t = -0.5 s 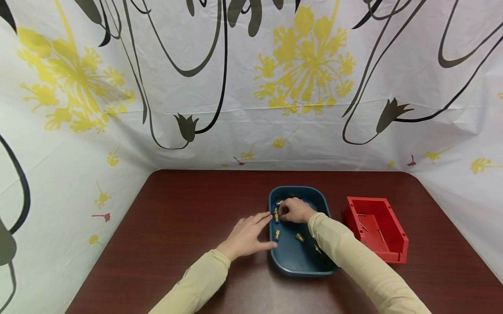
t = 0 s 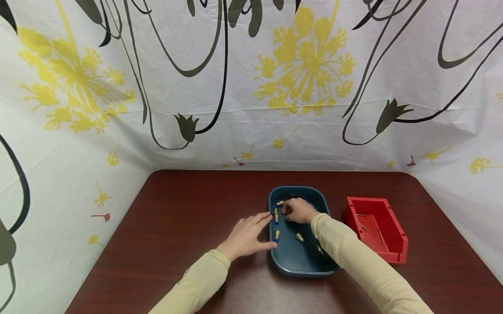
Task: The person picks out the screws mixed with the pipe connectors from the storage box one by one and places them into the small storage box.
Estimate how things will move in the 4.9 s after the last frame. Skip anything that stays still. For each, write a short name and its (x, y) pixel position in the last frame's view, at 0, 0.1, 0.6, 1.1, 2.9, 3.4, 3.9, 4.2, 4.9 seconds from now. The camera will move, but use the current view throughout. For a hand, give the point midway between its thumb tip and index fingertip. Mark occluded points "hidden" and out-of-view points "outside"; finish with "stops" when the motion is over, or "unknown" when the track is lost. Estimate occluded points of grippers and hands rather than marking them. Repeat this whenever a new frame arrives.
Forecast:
small metal screw: hidden hidden (286, 217) (291, 217) (312, 196) (330, 195) (350, 191) (358, 193) (369, 205)
right hand: (289, 216) (290, 217) (291, 219) (296, 218) (317, 197) (336, 195) (355, 192) (363, 194) (374, 206)

